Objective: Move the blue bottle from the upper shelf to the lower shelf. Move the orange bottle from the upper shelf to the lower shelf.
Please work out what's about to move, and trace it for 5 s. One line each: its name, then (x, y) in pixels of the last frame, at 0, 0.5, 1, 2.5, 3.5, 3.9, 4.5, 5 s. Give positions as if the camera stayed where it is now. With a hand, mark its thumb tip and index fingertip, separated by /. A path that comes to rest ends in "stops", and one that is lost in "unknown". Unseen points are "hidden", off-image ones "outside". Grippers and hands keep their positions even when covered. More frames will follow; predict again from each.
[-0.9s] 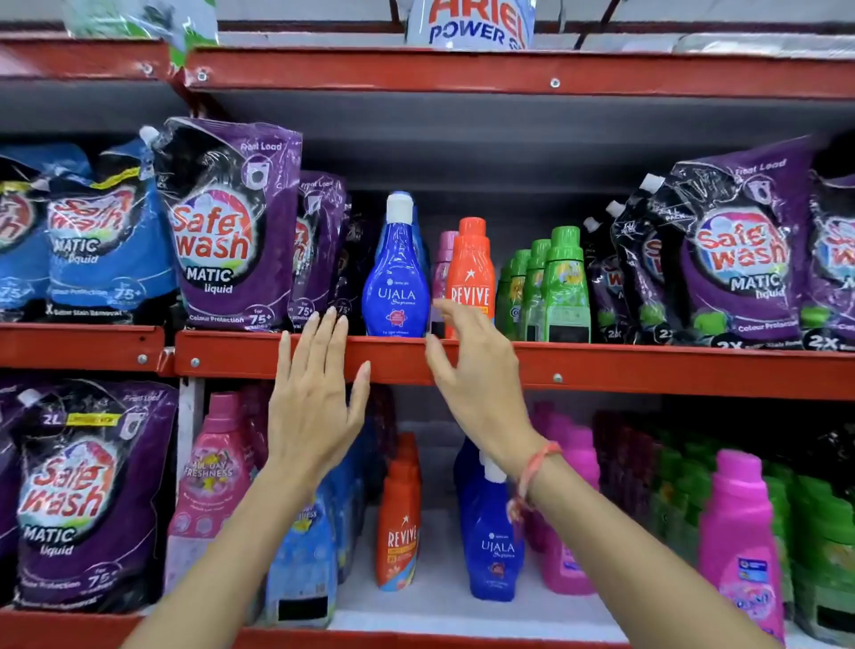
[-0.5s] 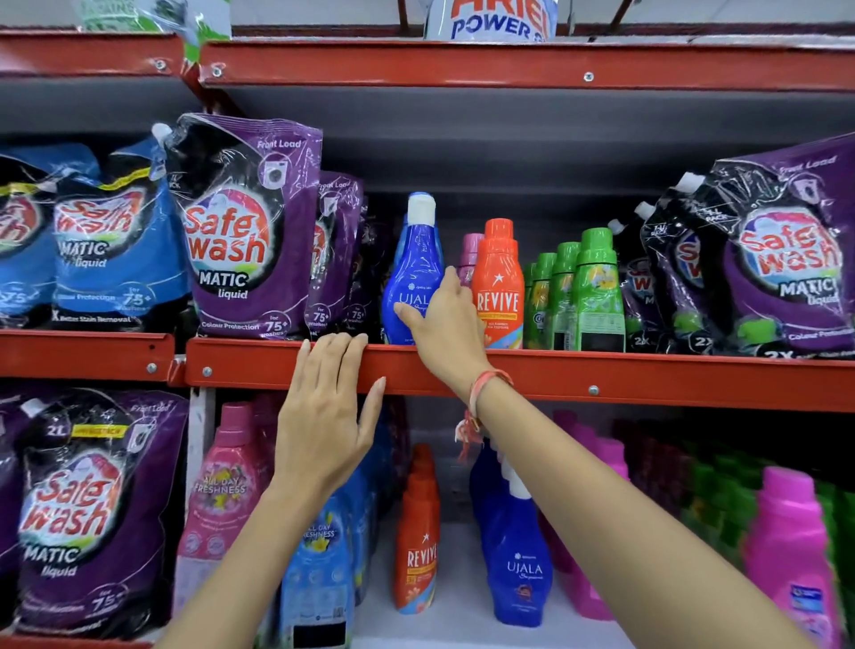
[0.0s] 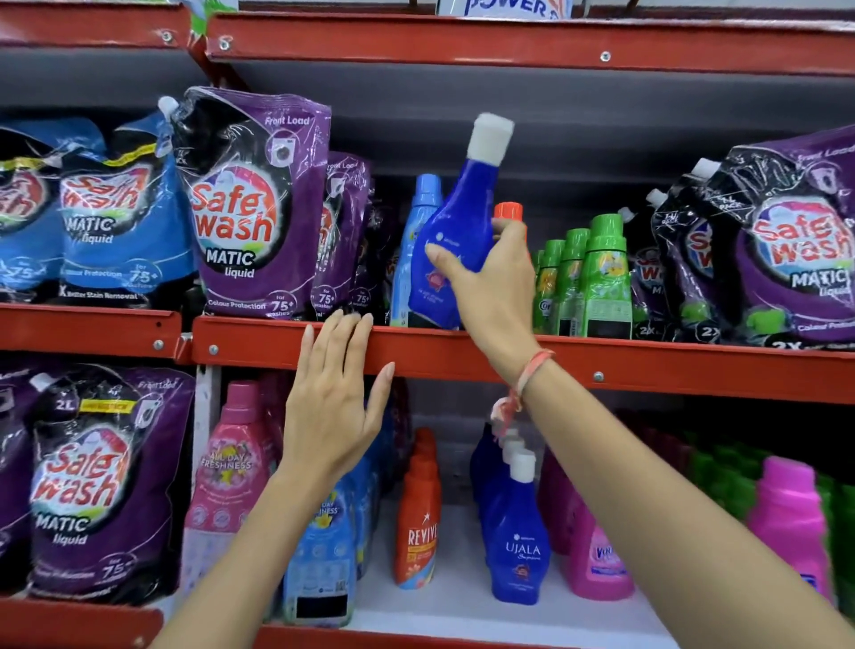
dark blue Ujala bottle with white cap: (458, 233) (538, 416) (543, 555) (534, 563) stops
orange Revive bottle: (508, 268) (508, 268) (508, 268) (507, 272) (584, 352) (484, 510) (437, 552) (431, 558)
left hand: (385, 360)/(362, 315) (411, 532)/(396, 483) (436, 619)/(409, 586) (443, 622)/outside (447, 630)/(386, 648) (445, 638)/(388, 642) (441, 638)/(386, 637) (438, 642)/(385, 637)
right hand: (429, 246)/(476, 228) (505, 436)/(549, 398) (521, 564)/(565, 536) (489, 299)/(517, 294) (553, 389)/(582, 369) (456, 550)/(497, 522) (419, 585)/(456, 558) (452, 591)/(474, 566)

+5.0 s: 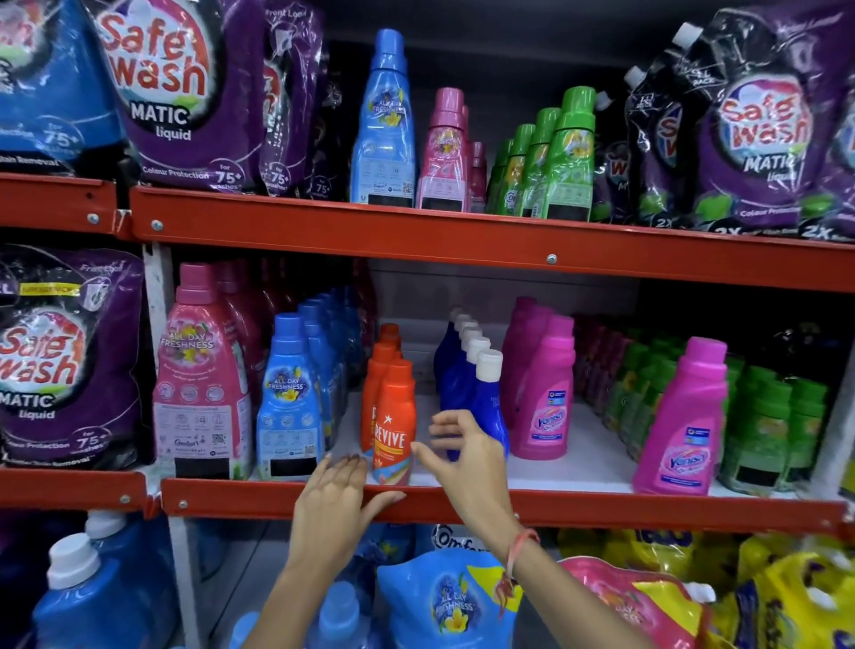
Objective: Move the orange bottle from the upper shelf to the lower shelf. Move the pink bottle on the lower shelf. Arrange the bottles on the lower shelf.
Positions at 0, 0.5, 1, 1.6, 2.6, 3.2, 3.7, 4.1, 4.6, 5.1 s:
pink Vanish bottle: (687, 422) (691, 421) (685, 421) (572, 414) stops
left hand: (399, 486)/(354, 489) (404, 487)/(357, 478) (407, 481)/(358, 481) (402, 488)/(353, 488) (362, 399)/(398, 436) (342, 411)/(373, 423) (412, 435)/(430, 442) (447, 393)/(466, 426) (439, 405)/(459, 435) (524, 417)/(532, 434)
right hand: (411, 446)/(431, 426) (645, 462)/(706, 450) (642, 438)/(708, 444) (540, 436)/(579, 431) (433, 416)/(419, 442) (412, 414)/(399, 442) (484, 445)/(488, 432) (499, 442)/(481, 448) (503, 440)/(485, 445) (611, 421)/(593, 422)

